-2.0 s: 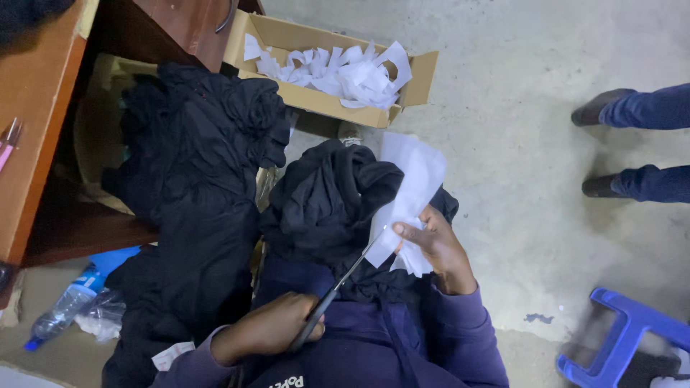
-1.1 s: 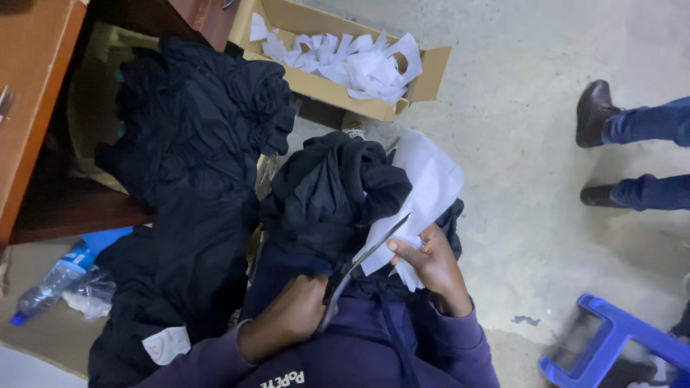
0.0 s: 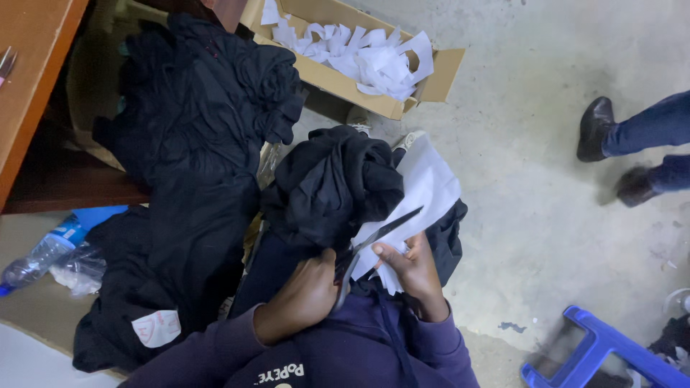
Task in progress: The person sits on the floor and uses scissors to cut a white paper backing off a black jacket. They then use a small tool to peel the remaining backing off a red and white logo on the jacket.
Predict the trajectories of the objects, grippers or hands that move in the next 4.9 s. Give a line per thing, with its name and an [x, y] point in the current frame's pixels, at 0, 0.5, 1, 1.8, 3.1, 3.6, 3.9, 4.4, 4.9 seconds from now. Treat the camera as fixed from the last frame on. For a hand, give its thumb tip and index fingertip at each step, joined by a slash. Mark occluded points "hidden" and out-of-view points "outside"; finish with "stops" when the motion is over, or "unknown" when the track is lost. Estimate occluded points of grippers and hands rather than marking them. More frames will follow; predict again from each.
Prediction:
large scissors: [357, 248] [363, 234] [342, 234] [354, 247] [345, 246] [346, 267] [348, 263] [347, 266] [355, 258]
black jacket with logo: [334, 185] [326, 185] [334, 183] [340, 184] [350, 187] [362, 189] [361, 191] [358, 188] [350, 188]
white paper backing: [412, 207] [405, 214] [416, 222] [419, 226] [425, 239] [448, 239] [433, 242] [422, 248] [411, 259]
left hand: [341, 289]/[333, 278] [354, 276]/[339, 271] [309, 271]/[309, 259] [325, 289]/[319, 268] [298, 267]/[304, 255] [310, 297]/[310, 285] [312, 300]/[309, 287] [315, 304]/[308, 295] [318, 290]/[316, 282]
right hand: [374, 250]/[380, 262] [366, 260]/[373, 273] [441, 229]/[420, 210] [406, 243]/[398, 238] [438, 229]/[418, 194] [434, 242]/[438, 262] [408, 258]/[438, 276] [397, 263]/[396, 261] [418, 264]/[401, 257]

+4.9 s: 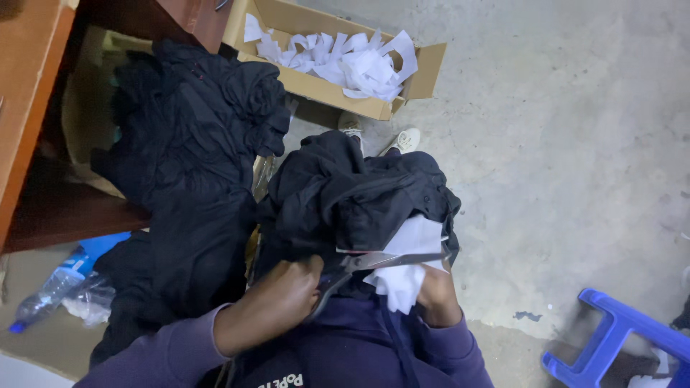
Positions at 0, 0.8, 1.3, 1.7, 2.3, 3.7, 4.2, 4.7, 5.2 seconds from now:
large scissors: [351, 263] [336, 278] [330, 272] [335, 266] [328, 255] [317, 286] [354, 180] [256, 180] outside
black jacket with logo: [343, 194] [351, 190] [320, 198] [319, 196] [323, 192] [332, 200] [328, 175] [290, 208] [82, 375]
white paper backing: [410, 259] [444, 242] [394, 246] [385, 261] [373, 273] [368, 296] [375, 292] [409, 280] [393, 265]
left hand: [317, 298]/[315, 290] [298, 309]/[298, 301] [311, 318]/[302, 305] [312, 307]/[303, 295] [289, 288]/[292, 273] [285, 320]/[281, 313] [342, 228]/[334, 196] [273, 211]/[264, 187] outside
right hand: [416, 263]/[400, 258] [443, 241]/[437, 228] [388, 255]/[393, 239] [379, 272]/[388, 250] [382, 267]/[382, 250] [365, 287]/[364, 278] [375, 288]/[370, 282] [430, 243]/[425, 247] [398, 236]/[403, 228]

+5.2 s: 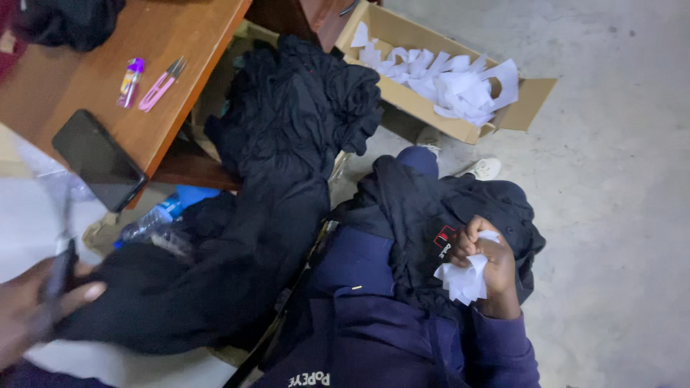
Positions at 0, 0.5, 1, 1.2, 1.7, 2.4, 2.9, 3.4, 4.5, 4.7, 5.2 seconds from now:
large scissors: [63, 257] [391, 231] [383, 269] [396, 256] [397, 208] [422, 200] [420, 202] [386, 160] [385, 196] [383, 199] [386, 168]
black jacket with logo: [183, 291] [239, 244] stops
white paper backing: [464, 278] [487, 175] [465, 93] [465, 93] hidden hidden hidden hidden hidden hidden hidden
black jacket with logo: [442, 226] [442, 226] [442, 226] [442, 226] [476, 258] [606, 307] [551, 262] [560, 279] [502, 182] [482, 187] [472, 183]
white paper backing: hidden hidden hidden hidden hidden hidden hidden [450, 227] [443, 232] [439, 238] [444, 209]
left hand: [99, 298]/[92, 284] [402, 272]/[402, 273] [390, 329]/[397, 330] [400, 314]/[406, 315] [404, 261]/[402, 257] [413, 279]/[421, 256] [424, 277]/[430, 242] [407, 191]/[393, 172] [404, 257]/[413, 238] [398, 256]/[399, 222] [408, 219]/[406, 208]
right hand: [469, 253]/[476, 247] [511, 152]/[498, 148] [487, 102]/[494, 130] [467, 166]/[468, 157] [498, 246]/[503, 245] [500, 230]/[544, 232] [453, 272]/[449, 259] [476, 262]/[474, 270] [434, 280]/[426, 278] [420, 288]/[428, 283] [451, 260]/[450, 254]

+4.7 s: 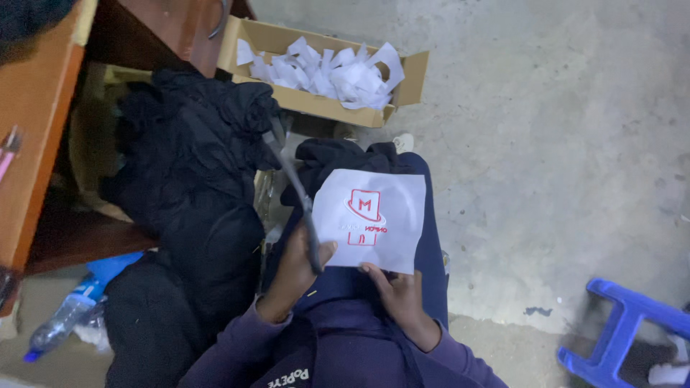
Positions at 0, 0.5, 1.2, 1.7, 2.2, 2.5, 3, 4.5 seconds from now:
large scissors: [305, 202] [295, 171] [354, 213] [366, 255] [377, 249] [373, 226] [369, 218] [349, 249]
black jacket with logo: [340, 160] [320, 161] [337, 169] [352, 163] [350, 162] [342, 163] [325, 167] [333, 169]
white paper backing: [369, 220] [363, 192] [403, 167] [424, 140] [420, 143] [404, 153] [390, 166] [399, 208]
left hand: [336, 251]/[328, 218] [330, 212]/[328, 203] [362, 270]/[362, 270] [350, 308]/[346, 312] [375, 296]/[370, 297] [368, 283]/[362, 280] [374, 266]/[364, 258] [328, 290]/[322, 285]
right hand: [368, 272]/[373, 265] [385, 237]/[384, 231] [411, 189]/[400, 195] [436, 161]/[424, 165] [431, 165]/[427, 177] [408, 186]/[397, 187] [391, 215]/[386, 209] [392, 228]/[390, 224]

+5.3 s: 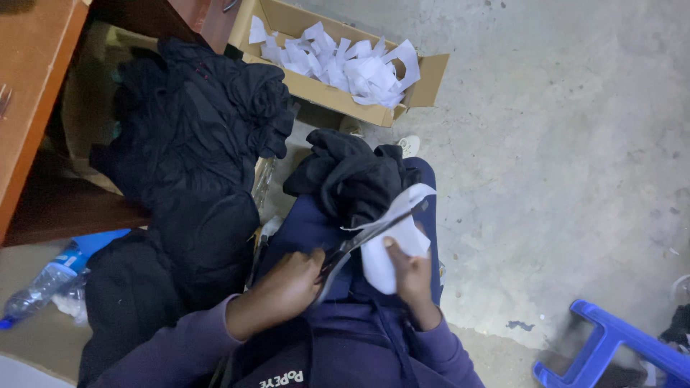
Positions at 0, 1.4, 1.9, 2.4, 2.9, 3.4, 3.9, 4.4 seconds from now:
large scissors: [349, 246] [344, 267] [347, 259] [331, 273] [342, 274] [344, 270] [345, 256] [389, 173]
black jacket with logo: [350, 176] [358, 188] [349, 185] [352, 188] [353, 193] [357, 191] [349, 184] [331, 177]
white paper backing: [395, 235] [406, 248] [386, 257] [417, 260] [406, 265] [401, 270] [360, 267] [374, 243]
left hand: [326, 287]/[319, 281] [322, 306]/[310, 300] [321, 304]/[314, 294] [288, 299]/[293, 288] [311, 313]/[303, 303] [315, 304]/[312, 297] [320, 303]/[308, 302] [368, 216]/[364, 191]
right hand: [388, 244]/[396, 254] [395, 261]/[390, 254] [377, 270]/[384, 280] [411, 250]/[406, 243] [401, 265]/[394, 237] [394, 271]/[392, 243] [357, 267]/[344, 258] [371, 244]/[373, 232]

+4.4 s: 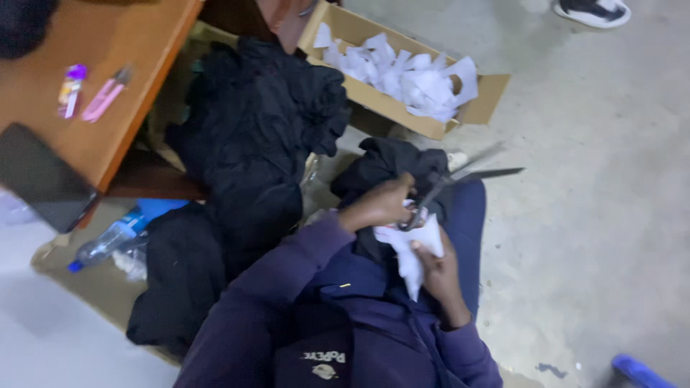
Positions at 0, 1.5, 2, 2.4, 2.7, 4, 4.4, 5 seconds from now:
large scissors: [442, 181] [337, 176] [324, 123] [58, 46] [12, 87] [9, 79] hidden hidden
black jacket with logo: [383, 178] [211, 241] stops
white paper backing: [415, 248] [423, 75] hidden hidden hidden hidden hidden hidden
pink thread snips: [106, 95] [106, 95] [106, 95] [106, 95] [106, 95] hidden hidden [384, 266]
black jacket with logo: hidden hidden hidden hidden hidden [336, 189] [410, 233] [439, 214]
left hand: [415, 220]/[414, 195] [356, 227]/[357, 227] [332, 173]/[326, 168] [110, 95]/[65, 91] [81, 117]/[51, 104] [435, 287]/[411, 280] [407, 241]/[423, 189] [388, 283]/[376, 269]
right hand: [412, 248]/[416, 237] [420, 77]/[424, 75] [412, 113]/[412, 106] [396, 162]/[403, 146] [385, 192]/[389, 167] [521, 323]/[522, 298] [446, 254]/[440, 255] [605, 218]/[606, 214]

